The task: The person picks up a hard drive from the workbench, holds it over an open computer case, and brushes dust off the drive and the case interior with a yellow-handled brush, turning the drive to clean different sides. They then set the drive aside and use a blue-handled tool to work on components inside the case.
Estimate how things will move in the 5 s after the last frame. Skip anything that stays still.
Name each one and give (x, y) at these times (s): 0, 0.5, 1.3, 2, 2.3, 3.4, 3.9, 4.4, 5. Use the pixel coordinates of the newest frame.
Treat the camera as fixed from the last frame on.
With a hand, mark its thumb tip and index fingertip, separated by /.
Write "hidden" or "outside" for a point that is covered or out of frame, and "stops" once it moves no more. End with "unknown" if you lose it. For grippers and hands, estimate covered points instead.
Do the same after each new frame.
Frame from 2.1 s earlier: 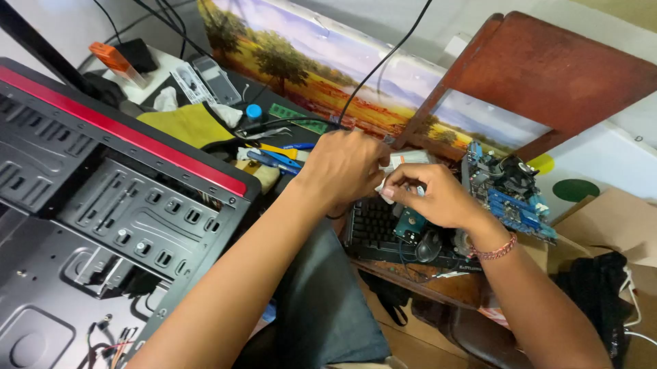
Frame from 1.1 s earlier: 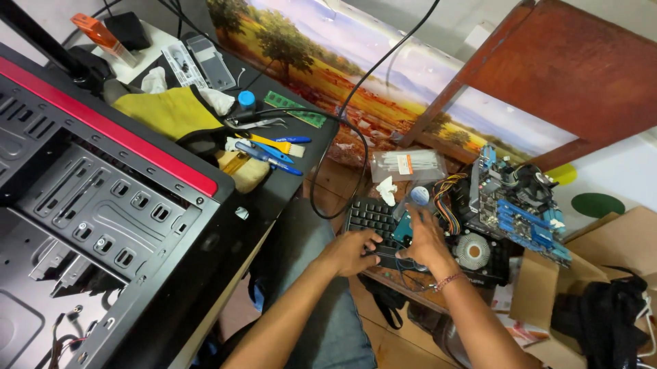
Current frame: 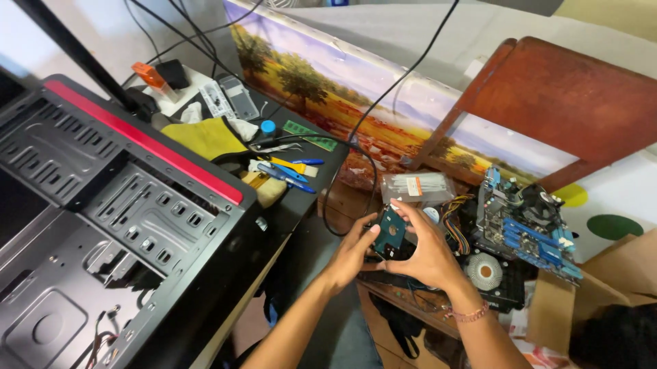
teal and silver hard drive: (390, 233) (310, 250) outside outside outside outside (26, 171) (114, 145) (104, 147)
yellow-handled brush: (293, 166) (293, 166) (293, 166) (293, 166) (293, 166) (293, 166) (293, 166) (293, 166) (274, 156)
left hand: (376, 229)/(377, 216) (311, 241)/(297, 196) outside/(3, 234) outside outside outside outside/(45, 118) (95, 129)/(123, 104) (85, 128)/(117, 103)
right hand: (381, 266)/(393, 200) (315, 295)/(303, 208) outside outside outside outside (129, 150)/(140, 146) (236, 144)/(241, 139) (249, 155)/(253, 150)

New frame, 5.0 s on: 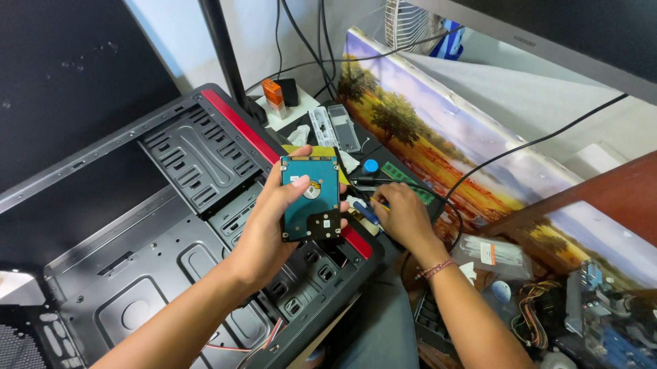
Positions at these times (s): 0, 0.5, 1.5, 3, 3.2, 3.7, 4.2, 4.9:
teal and silver hard drive: (310, 198) (256, 208) (147, 216) (136, 216) (134, 217) stops
yellow-handled brush: (388, 209) (380, 199) (144, 167) (156, 196) (143, 193) (165, 192) (162, 201) (158, 191)
left hand: (301, 178)/(312, 149) (242, 192)/(255, 153) (73, 198)/(139, 170) (31, 207)/(119, 172) (29, 207)/(118, 173) (21, 209)/(114, 174) (27, 208)/(115, 174) (29, 209)/(117, 174)
right hand: (374, 204)/(379, 200) (387, 204)/(390, 197) (141, 190)/(146, 179) (153, 217)/(142, 210) (142, 216)/(128, 210) (164, 211)/(156, 206) (165, 221)/(153, 219) (155, 207)/(149, 201)

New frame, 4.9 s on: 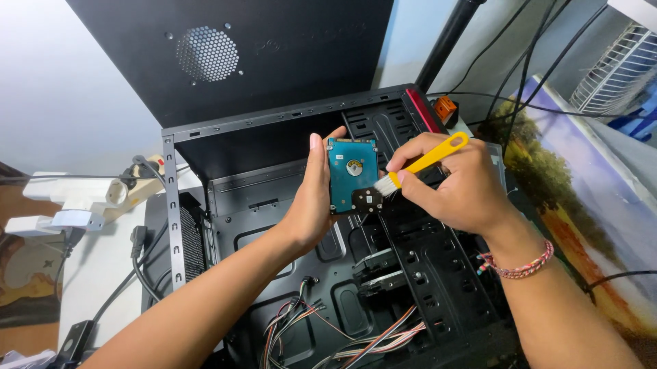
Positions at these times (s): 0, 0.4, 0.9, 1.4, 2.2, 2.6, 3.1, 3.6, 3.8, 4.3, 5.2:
teal and silver hard drive: (354, 175) (353, 175) (353, 175) (352, 173) (353, 176) (354, 176) (357, 181) (360, 181) (360, 181) (359, 182) (372, 189)
yellow-handled brush: (423, 163) (410, 174) (389, 198) (388, 191) (415, 167) (434, 151) (437, 146) (440, 141) (437, 139) (404, 173) (425, 151)
left hand: (311, 135)/(345, 130) (312, 138)/(343, 131) (313, 138)/(343, 133) (316, 141)/(345, 135) (312, 136)/(346, 129) (312, 136)/(344, 131) (317, 139)/(352, 135) (321, 138)/(359, 135) (312, 136)/(360, 132) (307, 133)/(362, 128) (322, 141)/(383, 140)
right hand: (401, 174)/(398, 167) (384, 188)/(383, 179) (367, 215)/(360, 209) (364, 206)/(357, 198) (391, 182)/(389, 176) (404, 164)/(402, 160) (410, 157)/(407, 153) (410, 148)/(409, 142) (406, 146)/(405, 136) (371, 188)/(369, 172) (395, 147)/(393, 137)

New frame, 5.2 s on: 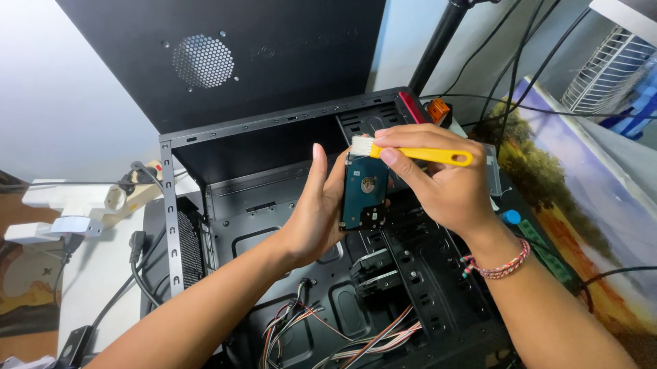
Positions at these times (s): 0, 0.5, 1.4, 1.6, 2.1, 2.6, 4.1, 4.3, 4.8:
teal and silver hard drive: (364, 192) (359, 191) (372, 207) (362, 217) (345, 216) stops
yellow-handled brush: (413, 154) (443, 123) (438, 131) (435, 139) (407, 177) (402, 182) (399, 178) (403, 168) (399, 183)
left hand: (314, 146)/(375, 144) (335, 154)/(364, 135) (382, 253)/(381, 177) (370, 258)/(364, 187) (346, 250)/(347, 187) (345, 246)/(344, 187) (346, 246)/(341, 187) (348, 247)/(342, 189) (349, 247)/(335, 192)
right hand: (385, 150)/(382, 141) (419, 128)/(412, 136) (417, 131)/(406, 144) (420, 141)/(405, 143) (389, 188)/(379, 191) (383, 196)/(375, 196) (380, 191)/(373, 192) (381, 177)/(375, 178) (379, 195)/(373, 206)

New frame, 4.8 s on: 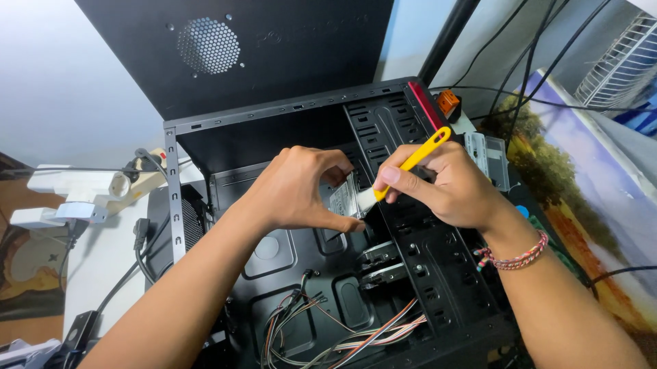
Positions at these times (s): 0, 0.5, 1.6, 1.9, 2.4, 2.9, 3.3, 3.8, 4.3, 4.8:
yellow-handled brush: (408, 165) (408, 165) (404, 161) (409, 156) (414, 149) (413, 149) (413, 155) (410, 154) (408, 161) (407, 167)
left hand: (355, 229)/(342, 175) (355, 229)/(341, 179) (357, 234)/(346, 184) (356, 235)/(346, 182) (357, 234)/(348, 178) (358, 233)/(349, 180) (357, 235)/(347, 180) (355, 234)/(352, 128) (356, 231)/(353, 121) (358, 229)/(351, 123)
right hand: (387, 177)/(380, 188) (387, 175)/(379, 187) (383, 167)/(378, 173) (388, 162)/(381, 172) (393, 150)/(387, 157) (390, 151)/(388, 157) (387, 160)/(383, 163) (384, 160)/(381, 160) (383, 168)/(381, 174) (385, 178)/(381, 186)

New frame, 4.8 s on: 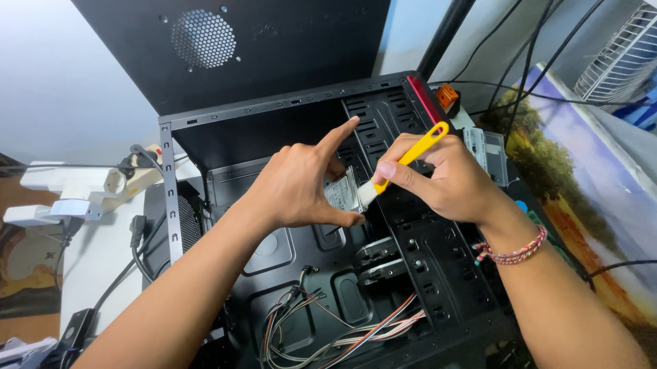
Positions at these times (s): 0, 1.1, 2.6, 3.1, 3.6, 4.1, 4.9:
teal and silver hard drive: (344, 193) (347, 195) (353, 187) (341, 171) (365, 155) (355, 198) (350, 157)
yellow-handled brush: (407, 160) (409, 150) (427, 133) (374, 167) (405, 134) (388, 169) (440, 110)
left hand: (357, 223)/(350, 115) (357, 228)/(354, 121) (369, 210)/(354, 147) (351, 160)/(322, 152) (337, 158)/(341, 119) (333, 233)/(373, 160) (340, 136)/(349, 101)
right hand: (385, 171)/(380, 179) (384, 159)/(380, 165) (414, 121)/(409, 158) (352, 192)/(358, 174) (381, 150)/(379, 156) (369, 191)/(358, 189) (440, 90)/(410, 121)

